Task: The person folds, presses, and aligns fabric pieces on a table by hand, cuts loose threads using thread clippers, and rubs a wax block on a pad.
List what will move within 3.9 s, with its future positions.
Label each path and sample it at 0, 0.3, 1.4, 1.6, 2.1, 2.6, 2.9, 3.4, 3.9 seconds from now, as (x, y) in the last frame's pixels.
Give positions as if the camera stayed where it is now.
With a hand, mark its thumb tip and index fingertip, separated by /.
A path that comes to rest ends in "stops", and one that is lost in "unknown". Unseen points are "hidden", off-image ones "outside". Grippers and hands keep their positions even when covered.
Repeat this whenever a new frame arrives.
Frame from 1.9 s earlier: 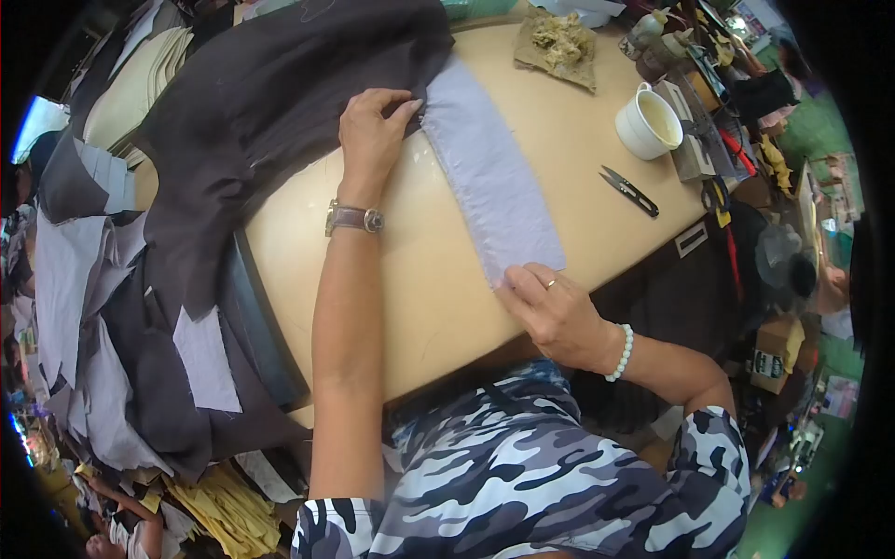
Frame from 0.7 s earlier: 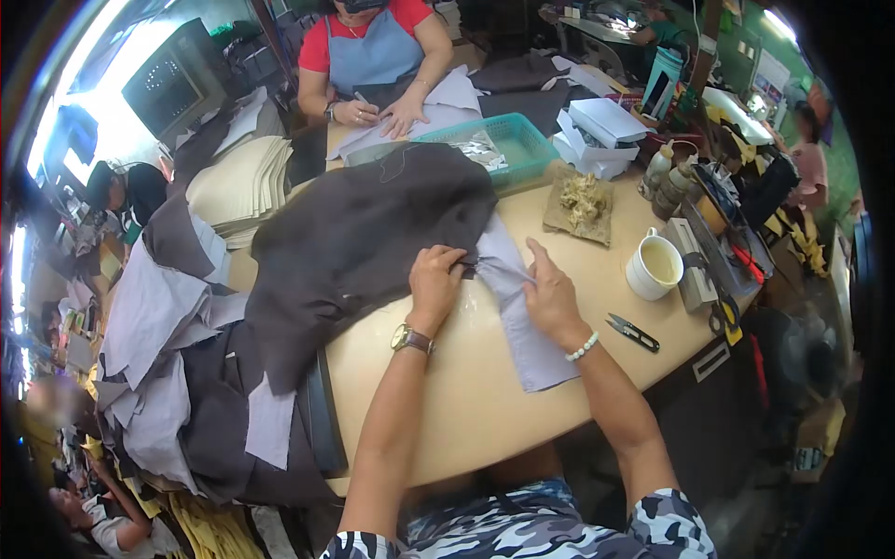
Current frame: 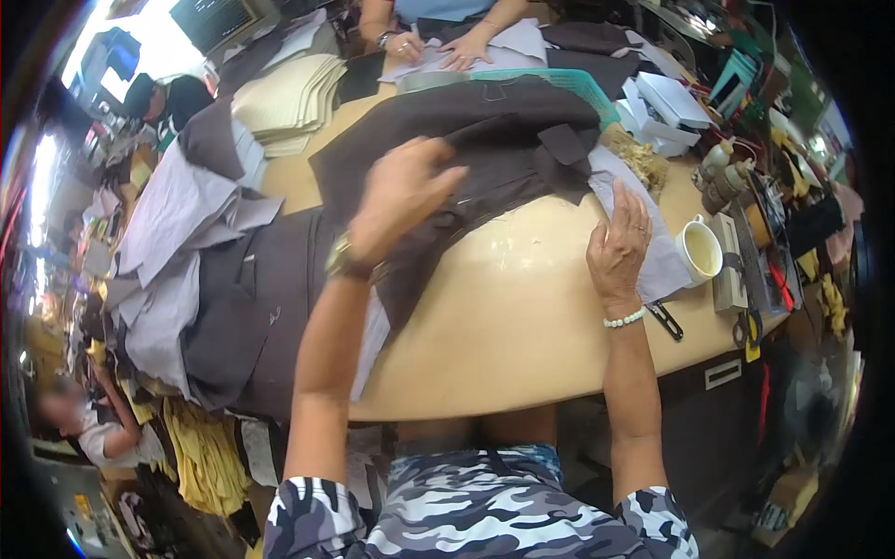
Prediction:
dark grey garment piece with lavender lining: (468, 154) (429, 171) (433, 172) (442, 167) (447, 161) (415, 172) (424, 167) (431, 163) (433, 161)
left hand: (463, 181)/(445, 163) (397, 325)/(371, 311) (379, 243)/(352, 247) (394, 204)/(366, 195) (388, 175)/(365, 173) (419, 335)/(401, 307) (422, 340)/(398, 313) (396, 282)/(394, 272) (405, 294)/(396, 277)
right hand: (607, 222)/(618, 179) (548, 255)/(559, 204) (504, 339)/(543, 288) (510, 354)/(548, 302) (450, 378)/(476, 321) (407, 279)/(372, 234) (438, 241)/(466, 186) (458, 234)/(477, 169) (397, 263)/(363, 214)

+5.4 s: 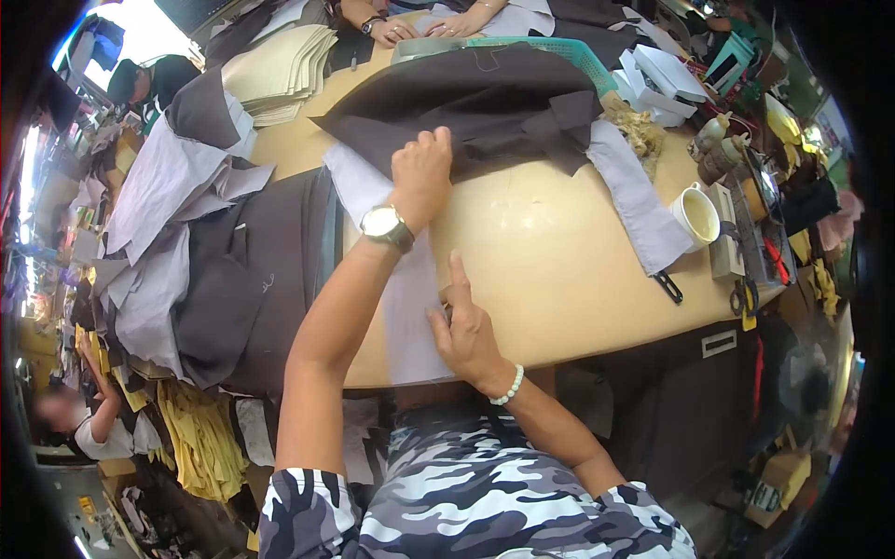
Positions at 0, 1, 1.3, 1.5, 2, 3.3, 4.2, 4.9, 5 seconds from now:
dark grey garment piece with lavender lining: (461, 112) (458, 110) (464, 113) (445, 121) (462, 112) (469, 110) (454, 111) (426, 115) (423, 118)
left hand: (446, 172)/(434, 146) (390, 157)/(398, 156) (394, 166)/(369, 169) (403, 172)/(389, 165) (430, 180)/(433, 170) (429, 182)/(430, 172) stops
right hand: (432, 311)/(460, 252) (463, 293)/(496, 234) (455, 301)/(488, 238) (455, 300)/(486, 237) (455, 326)/(448, 277) (707, 257)/(737, 242) (703, 244)/(695, 235) (457, 215)/(425, 203) (454, 214)/(422, 202)

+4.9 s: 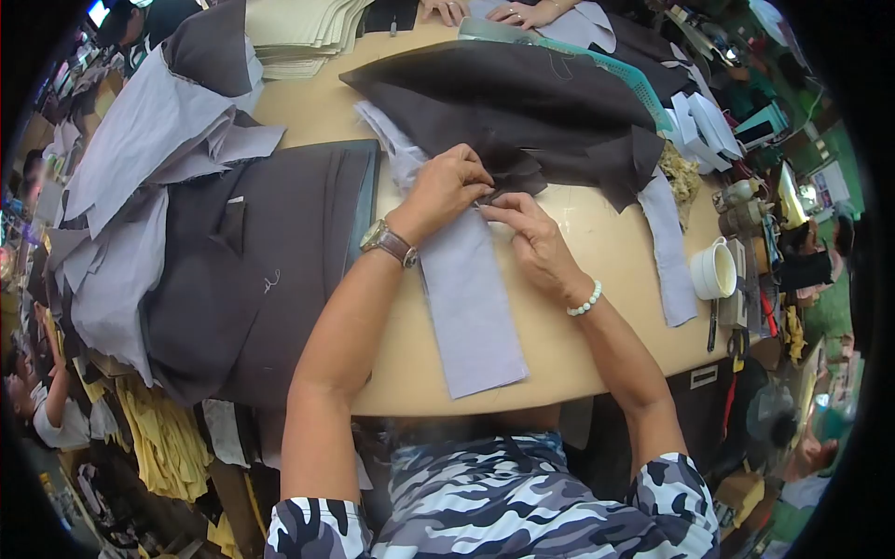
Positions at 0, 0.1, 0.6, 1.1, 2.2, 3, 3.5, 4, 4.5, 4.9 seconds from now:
dark grey garment piece with lavender lining: (503, 112) (500, 114) (505, 114) (502, 114) (501, 114) (501, 113) (511, 114) (536, 116) (550, 120) (531, 133)
left hand: (483, 189)/(486, 181) (483, 190)/(486, 182) (484, 190)/(486, 181) (484, 191)/(487, 181) (483, 189)/(486, 182) (485, 189)/(488, 181) (485, 191)/(488, 181) (498, 185)/(487, 182) (466, 279)/(459, 243) (473, 305)/(451, 239)
right hand: (518, 233)/(487, 213) (515, 232)/(484, 211) (502, 237)/(487, 213) (502, 234)/(483, 213) (504, 239)/(486, 220) (510, 243)/(492, 225) (507, 245)/(491, 229) (696, 301)/(709, 260) (702, 279)/(719, 272) (721, 298)/(717, 291)

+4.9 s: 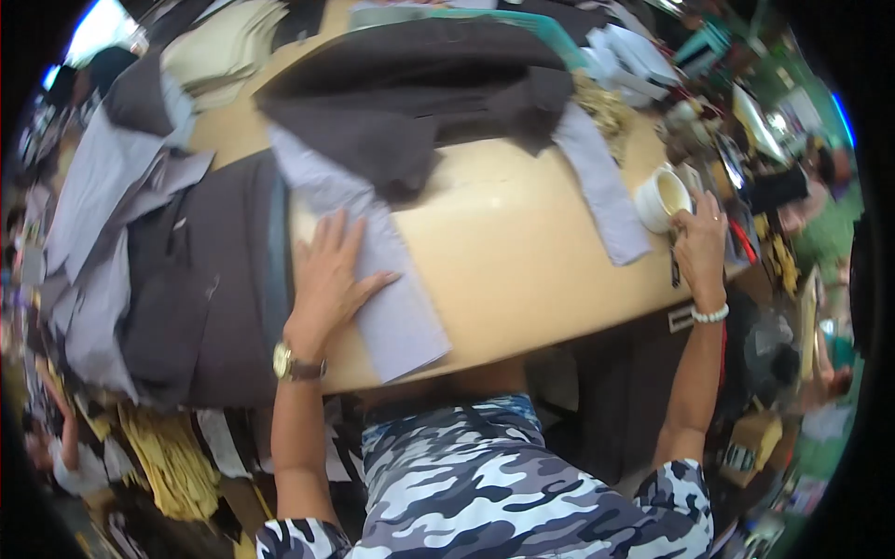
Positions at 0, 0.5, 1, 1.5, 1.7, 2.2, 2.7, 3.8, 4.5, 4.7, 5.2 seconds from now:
dark grey garment piece with lavender lining: (413, 98) (369, 108) (353, 116) (359, 113) (359, 115) (364, 115) hidden (372, 116) (406, 85) (421, 76) (442, 69)
left hand: (389, 278)/(356, 217) (356, 284)/(351, 190) (350, 287)/(351, 190) stops
right hand: (683, 227)/(677, 221) (410, 217)/(377, 217) (398, 225)/(371, 222) (391, 244)/(364, 235) (395, 304)/(370, 300) (401, 316)/(368, 304) (401, 364)/(373, 344) (399, 365)/(374, 338) (534, 268)/(530, 229) (576, 248)/(597, 202) (606, 182)/(637, 157)

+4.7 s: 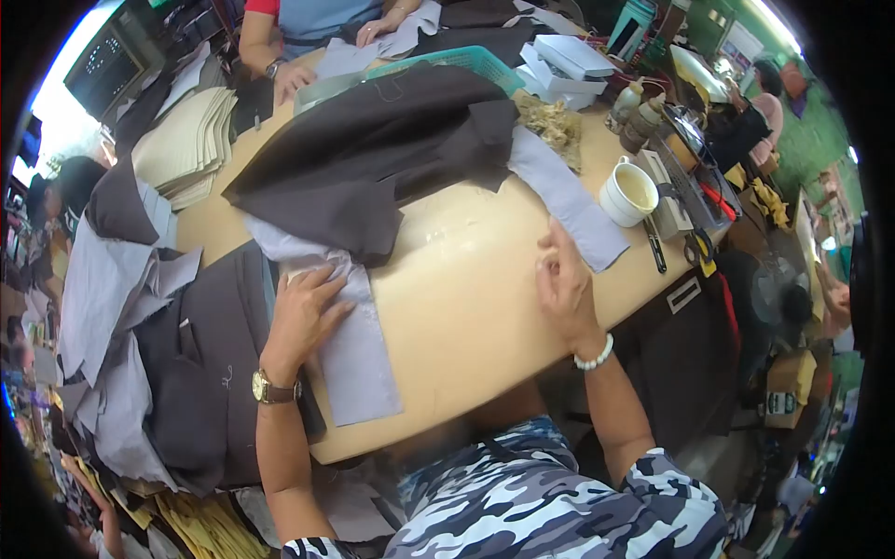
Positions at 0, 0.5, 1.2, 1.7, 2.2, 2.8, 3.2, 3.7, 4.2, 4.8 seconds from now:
dark grey garment piece with lavender lining: (371, 147) (388, 134) (397, 147) (418, 144) (374, 161) (390, 153) (391, 158) (442, 120) (527, 33) (377, 147)
left hand: (351, 311)/(343, 279) (346, 286)/(330, 281) (342, 277)/(329, 260) (542, 190)/(527, 180) (468, 129)/(461, 115) (530, 127)/(512, 101) (506, 144)/(500, 138) (460, 43)/(463, 29) outside (304, 180)/(292, 151)
right hand: (545, 268)/(553, 222) (562, 194)/(584, 162) (573, 196)/(592, 161) (527, 291)/(575, 228) (525, 305)/(565, 239) (525, 306)/(564, 240) (525, 307)/(562, 241) (587, 219)/(621, 158) (645, 125)/(675, 37) (415, 407)/(378, 371)

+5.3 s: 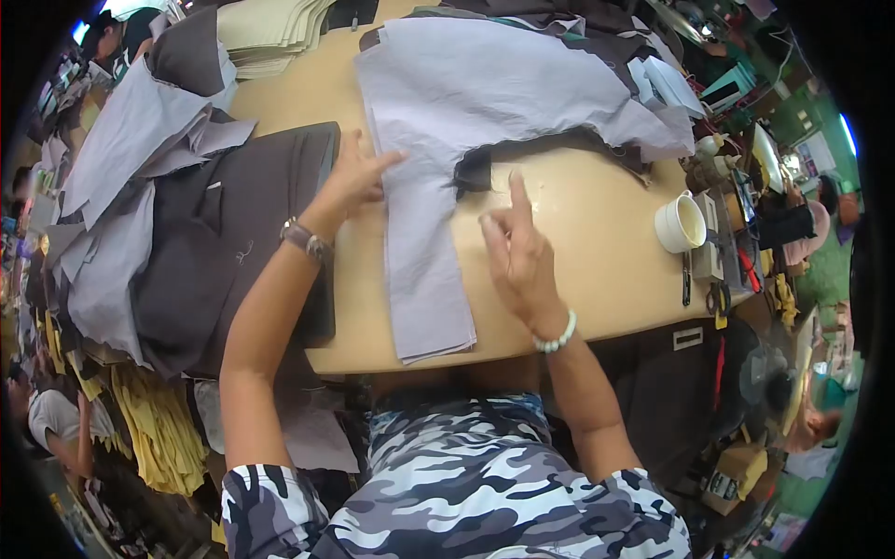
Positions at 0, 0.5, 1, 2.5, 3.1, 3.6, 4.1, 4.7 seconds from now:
dark grey garment piece with lavender lining: (482, 91) (483, 91) (492, 91) (524, 82) (496, 83) (478, 79) stops
left hand: (407, 155)/(358, 136) (392, 170)/(405, 171) (401, 119)/(438, 123) (440, 186)/(448, 143) (426, 155)/(439, 141) (425, 158)/(437, 145) (428, 178)/(435, 146) (423, 192)/(428, 145)
right hand: (477, 229)/(515, 176) (455, 218)/(501, 180) (464, 240)/(505, 193) (675, 236)/(697, 229) (689, 242)/(679, 229) (478, 192)/(446, 164) (467, 187)/(443, 150) (457, 178)/(431, 157)

